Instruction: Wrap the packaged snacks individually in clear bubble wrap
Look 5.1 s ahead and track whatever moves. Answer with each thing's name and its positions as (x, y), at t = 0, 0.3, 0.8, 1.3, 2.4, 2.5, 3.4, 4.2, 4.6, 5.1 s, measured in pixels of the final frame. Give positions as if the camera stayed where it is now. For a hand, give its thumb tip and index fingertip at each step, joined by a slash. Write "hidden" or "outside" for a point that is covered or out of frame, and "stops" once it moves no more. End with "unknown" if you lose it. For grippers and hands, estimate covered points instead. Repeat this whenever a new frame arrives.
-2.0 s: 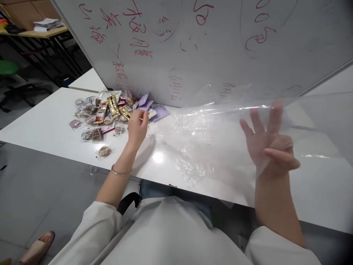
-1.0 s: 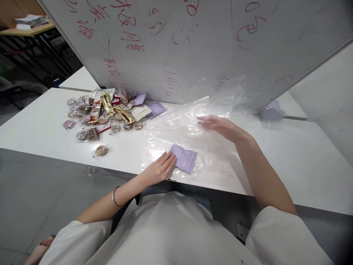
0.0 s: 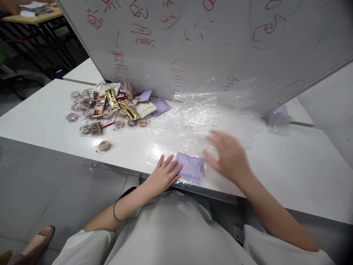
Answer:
purple snack packet: (190, 167) (185, 164) (188, 166) (188, 166) (188, 166) (189, 183) (193, 170) (190, 167) (192, 164) (187, 146)
silver and pale green foil packet: (146, 109) (146, 109) (147, 105) (192, 146) (191, 163) (192, 164) (190, 155) (189, 153) (190, 153) (201, 147)
clear plastic wrap sheet: (182, 153) (182, 153) (182, 153) (182, 153) (182, 153) (187, 158) (189, 158) (189, 156) (189, 158) (187, 147)
left hand: (179, 177)/(183, 167) (163, 143)/(165, 136) (143, 112)/(147, 104) (170, 142)/(166, 156) (178, 182)/(187, 171) (182, 184)/(187, 170) (188, 166)/(193, 152) (180, 169)/(191, 159) (184, 161)/(189, 158) (185, 142)/(184, 141)
right hand: (207, 152)/(209, 134) (188, 171)/(182, 156) (188, 170)/(182, 155) (207, 155)/(215, 133) (192, 186)/(188, 173) (193, 183)/(188, 174) (192, 157)/(196, 163) (199, 170)/(189, 158) (202, 165)/(190, 157) (194, 141)/(194, 142)

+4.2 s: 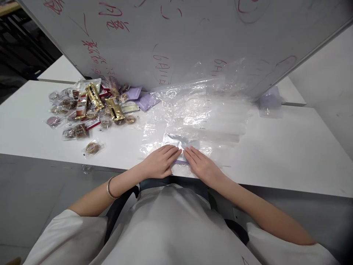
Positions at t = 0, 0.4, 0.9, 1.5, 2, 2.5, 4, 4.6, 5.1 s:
purple snack packet: (181, 161) (182, 158) (175, 141) (177, 150) (179, 166) (188, 145) (183, 138) (178, 137) (184, 128)
silver and pale green foil packet: (180, 146) (180, 146) (191, 139) (193, 151) (180, 178) (185, 151) (199, 140) (202, 136) (205, 131)
clear plastic wrap sheet: (180, 150) (180, 152) (177, 141) (178, 150) (177, 164) (184, 148) (185, 139) (179, 137) (186, 129)
left hand: (173, 164)/(183, 153) (175, 155)/(181, 152) (175, 136)/(174, 135) (179, 166)/(178, 140) (174, 183)/(184, 157) (160, 144)/(162, 144) (161, 137)/(158, 124) (157, 143)/(162, 127) (167, 136)/(157, 120)
right hand: (192, 162)/(182, 152) (194, 157)/(182, 151) (183, 134)/(184, 135) (188, 141)/(193, 140) (187, 179)/(179, 160) (203, 152)/(203, 157) (208, 134)/(216, 131) (183, 151)/(186, 129) (212, 140)/(219, 119)

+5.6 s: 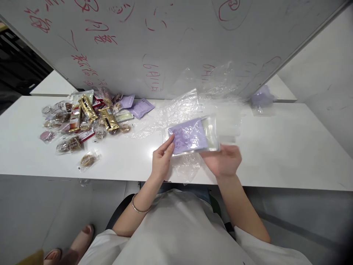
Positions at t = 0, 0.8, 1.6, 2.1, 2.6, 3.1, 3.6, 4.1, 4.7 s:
purple snack packet: (188, 136) (209, 146) (267, 93) (265, 97) stops
silver and pale green foil packet: (210, 132) (225, 161) (250, 128) (264, 109) stops
clear plastic wrap sheet: (191, 136) (211, 148) (267, 96) (264, 101) stops
purple snack packet: (142, 108) (142, 108) (142, 108) (142, 108) (144, 106) (140, 101) (133, 128) (178, 148) (169, 159)
clear plastic wrap sheet: hidden hidden (188, 121) (188, 121) (188, 121) (184, 100) (184, 136) (183, 153) (176, 151)
left hand: (172, 145)/(173, 135) (196, 140)/(197, 134) (160, 134)/(165, 130) (146, 135)/(145, 130) (144, 114)/(143, 109) (138, 110)/(140, 110) (129, 129)/(130, 129) (178, 143)/(177, 143) (171, 155)/(171, 152)
right hand: (212, 140)/(202, 124) (225, 143)/(219, 140) (262, 94)/(265, 94) (222, 114)/(227, 108) (192, 131)/(200, 117) (195, 105)/(198, 110) (200, 148)/(201, 151) (199, 165)/(204, 168) (189, 165)/(196, 170)

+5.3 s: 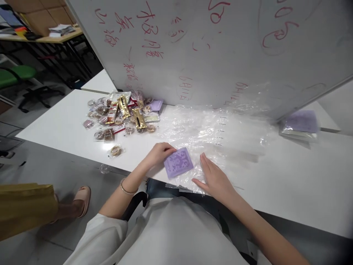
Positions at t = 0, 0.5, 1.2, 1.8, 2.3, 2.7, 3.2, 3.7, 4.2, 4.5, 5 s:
purple snack packet: (179, 163) (154, 148) stops
small light brown snack in clear wrapper: (151, 129) (151, 130) (193, 167) (194, 169) (196, 172) (197, 173) (197, 171) (197, 171) (199, 169) (196, 168) (196, 162)
small dark snack in clear wrapper: (141, 130) hidden hidden (150, 133) (193, 165) (195, 166) (195, 166) (195, 165) (199, 162) (195, 162) (195, 157)
gold foil snack packet: (140, 120) (140, 120) (141, 120) (148, 121) stops
left hand: (174, 149)/(175, 153) (153, 129)/(155, 127) (158, 137)/(156, 136) (157, 138)/(155, 131) (193, 174)/(198, 166) (195, 180)/(201, 167) (195, 176)/(202, 165) (193, 178)/(202, 167) (178, 160)/(198, 161) (193, 161)/(195, 163) (197, 173)/(201, 160)
right hand: (194, 177)/(200, 153) (191, 180)/(199, 156) (198, 178)/(193, 166) (201, 175)/(193, 169) (202, 190)/(202, 178) (210, 191)/(203, 178) (206, 198)/(206, 172) (212, 187)/(206, 186) (207, 161)/(203, 164) (206, 157)/(204, 161) (201, 154)/(205, 162)

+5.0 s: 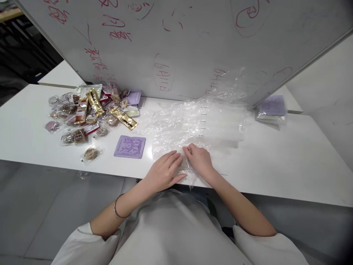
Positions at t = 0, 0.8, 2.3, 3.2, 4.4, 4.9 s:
clear plastic wrap sheet: (179, 155) (178, 146) (176, 137) (190, 143) (271, 111) (270, 109)
small light brown snack in clear wrapper: (179, 156) (178, 147) (176, 138) (191, 143) (270, 111) (270, 109)
small dark snack in clear wrapper: (178, 151) (178, 144) hidden (193, 139) hidden hidden
left hand: (180, 167)/(183, 154) (178, 142)/(178, 139) (161, 141)/(169, 136) (197, 147)/(195, 136) (175, 130)/(177, 126) (176, 132)/(178, 128)
right hand: (184, 147)/(188, 155) (184, 144)/(185, 146) (187, 137)/(182, 135) (199, 150)/(195, 135) (275, 116)/(273, 111) unknown

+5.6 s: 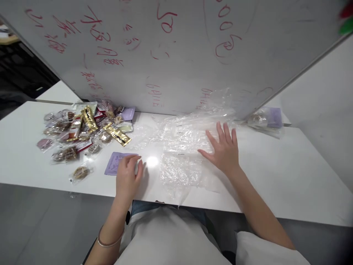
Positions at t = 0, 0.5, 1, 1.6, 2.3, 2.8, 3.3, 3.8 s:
purple snack packet: (119, 163) (137, 163) (143, 164) (153, 178) (154, 171) (131, 164) stops
clear plastic wrap sheet: (196, 134) (196, 137) (237, 85) (182, 164) (175, 177) stops
round brown snack in clear wrapper: (81, 173) (81, 173) (81, 173) (81, 173) (81, 173) (77, 174) (175, 185) (175, 184)
left hand: (143, 162)/(141, 157) (136, 173)/(136, 158) (135, 175)/(145, 161) (144, 187)/(152, 181) (142, 183)/(154, 170) (86, 174)/(78, 166) (163, 189)/(173, 177) (100, 150)/(96, 143)
right hand: (201, 146)/(207, 131) (213, 129)/(220, 129) (281, 71)/(260, 74) (198, 132)/(193, 120) (176, 180)/(174, 161) (177, 178)/(173, 161) (176, 189)/(171, 172) (177, 190)/(170, 186)

